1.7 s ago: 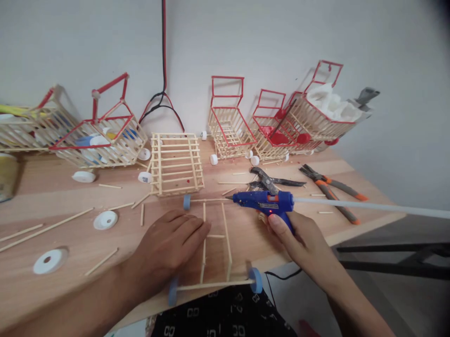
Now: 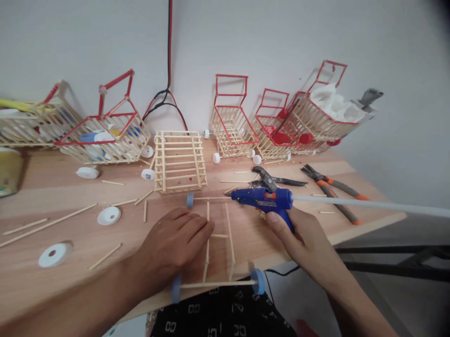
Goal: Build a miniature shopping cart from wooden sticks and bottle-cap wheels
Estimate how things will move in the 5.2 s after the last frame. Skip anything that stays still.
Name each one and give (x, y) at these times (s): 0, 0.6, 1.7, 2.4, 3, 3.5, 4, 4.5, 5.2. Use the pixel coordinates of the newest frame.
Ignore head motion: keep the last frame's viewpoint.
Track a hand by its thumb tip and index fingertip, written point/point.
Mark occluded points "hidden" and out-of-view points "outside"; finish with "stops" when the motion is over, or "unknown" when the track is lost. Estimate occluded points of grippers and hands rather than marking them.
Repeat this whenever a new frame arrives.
blue hot glue gun: (269, 199) (274, 198) (265, 201) (292, 194) (342, 180) (353, 186) stops
stick chassis with blue wheels: (219, 238) (218, 239) (218, 237) (219, 236) (221, 230) (221, 230) (218, 226) stops
left hand: (202, 233)/(215, 227) (201, 234)/(213, 228) (201, 233)/(212, 227) (204, 231)/(214, 226) (197, 228)/(214, 222) (202, 225)/(215, 219) (202, 219)/(212, 217) stops
right hand: (267, 215)/(268, 226) (273, 214)/(275, 226) (264, 216)/(263, 218) (292, 214)/(279, 209) (342, 191)/(344, 186) (317, 196)/(310, 183) (242, 203)/(235, 192) (243, 201)/(235, 189) (242, 200)/(235, 188)

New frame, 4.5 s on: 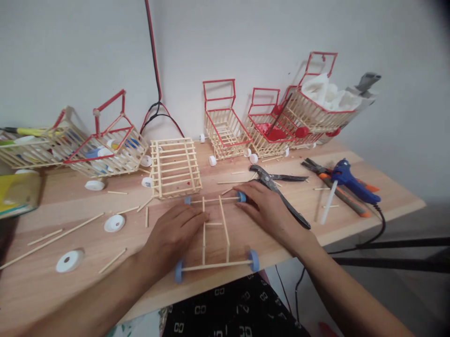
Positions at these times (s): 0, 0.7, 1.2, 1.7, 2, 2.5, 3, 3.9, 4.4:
left hand: (199, 222)/(210, 218) (200, 221)/(211, 218) (201, 222)/(211, 218) (201, 220)/(211, 218) (200, 221)/(210, 218) (201, 225)/(211, 220) (191, 213)/(201, 204) (196, 210)/(192, 218) (194, 209)/(193, 216)
right hand: (240, 201)/(231, 189) (239, 200)/(231, 188) (243, 204)/(234, 191) (235, 215)/(231, 227) (224, 213)/(226, 229) (222, 217)/(232, 234) (222, 221)/(229, 233) (221, 222)/(232, 236) (235, 216)/(238, 230)

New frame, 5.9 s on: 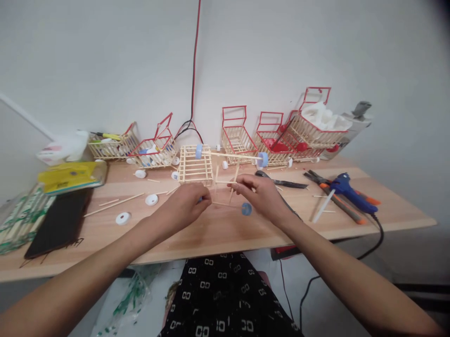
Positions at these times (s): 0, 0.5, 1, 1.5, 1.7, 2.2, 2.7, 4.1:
stick chassis with blue wheels: (225, 182) (220, 179) (220, 177) (207, 163) (199, 156) (193, 155) (194, 156) (196, 160)
left hand: (208, 200)/(208, 207) (204, 200)/(204, 206) (203, 199)/(202, 204) (190, 184)/(190, 188) (183, 178)/(184, 180) (179, 174)/(181, 177) (180, 176)/(181, 178) (181, 178)/(186, 180)
right hand: (232, 184)/(237, 193) (225, 179)/(228, 189) (226, 179)/(228, 189) (211, 165)/(215, 173) (203, 159)/(207, 166) (196, 156)/(202, 163) (199, 158)/(203, 164) (189, 145)/(187, 140)

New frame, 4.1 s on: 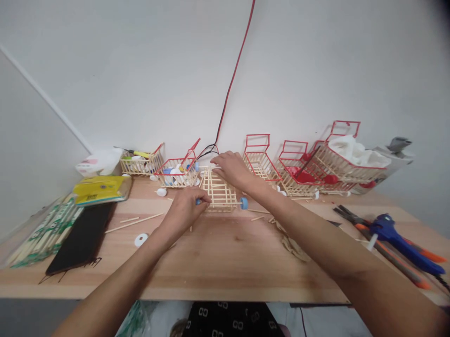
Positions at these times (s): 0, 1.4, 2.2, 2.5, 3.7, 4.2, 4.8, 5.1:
left hand: (205, 203)/(210, 205) (202, 201)/(208, 202) (209, 195)/(210, 199) (219, 172)/(223, 172) (219, 164)/(217, 169) (221, 176)/(225, 175) (212, 199)/(216, 196) (210, 197)/(214, 199)
right hand: (214, 169)/(212, 164) (234, 200)/(236, 197) (235, 204)/(235, 205) (235, 204)/(236, 205) (238, 204)/(240, 208) (239, 203)/(241, 207) (240, 201)/(242, 205) (239, 199)/(241, 202)

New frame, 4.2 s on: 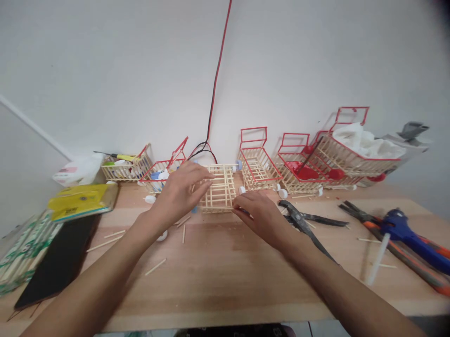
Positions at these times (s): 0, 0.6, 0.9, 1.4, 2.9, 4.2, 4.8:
left hand: (212, 183)/(216, 180) (204, 208)/(207, 204) (201, 205)/(206, 208) (202, 205)/(206, 209) (202, 205)/(205, 209) (208, 205)/(209, 206) (209, 205)/(211, 205)
right hand: (235, 209)/(237, 214) (236, 207)/(238, 211) (234, 205)/(237, 208) (235, 202)/(237, 204) (230, 207)/(234, 199) (232, 202)/(232, 193) (233, 202)/(233, 193)

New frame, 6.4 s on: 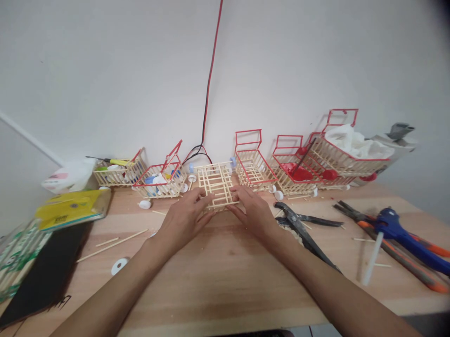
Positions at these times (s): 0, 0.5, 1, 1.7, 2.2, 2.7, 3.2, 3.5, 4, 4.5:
left hand: (212, 211)/(216, 198) (212, 210)/(215, 198) (210, 207)/(215, 199) (211, 207)/(216, 199) (209, 205)/(217, 200) (208, 210)/(211, 195) (207, 209)/(209, 210) (205, 210)/(207, 200) (205, 210)/(207, 199) (207, 209)/(214, 205)
right hand: (230, 205)/(229, 196) (232, 208)/(235, 204) (232, 206)/(236, 203) (243, 196)/(241, 200) (240, 197)/(240, 200) stops

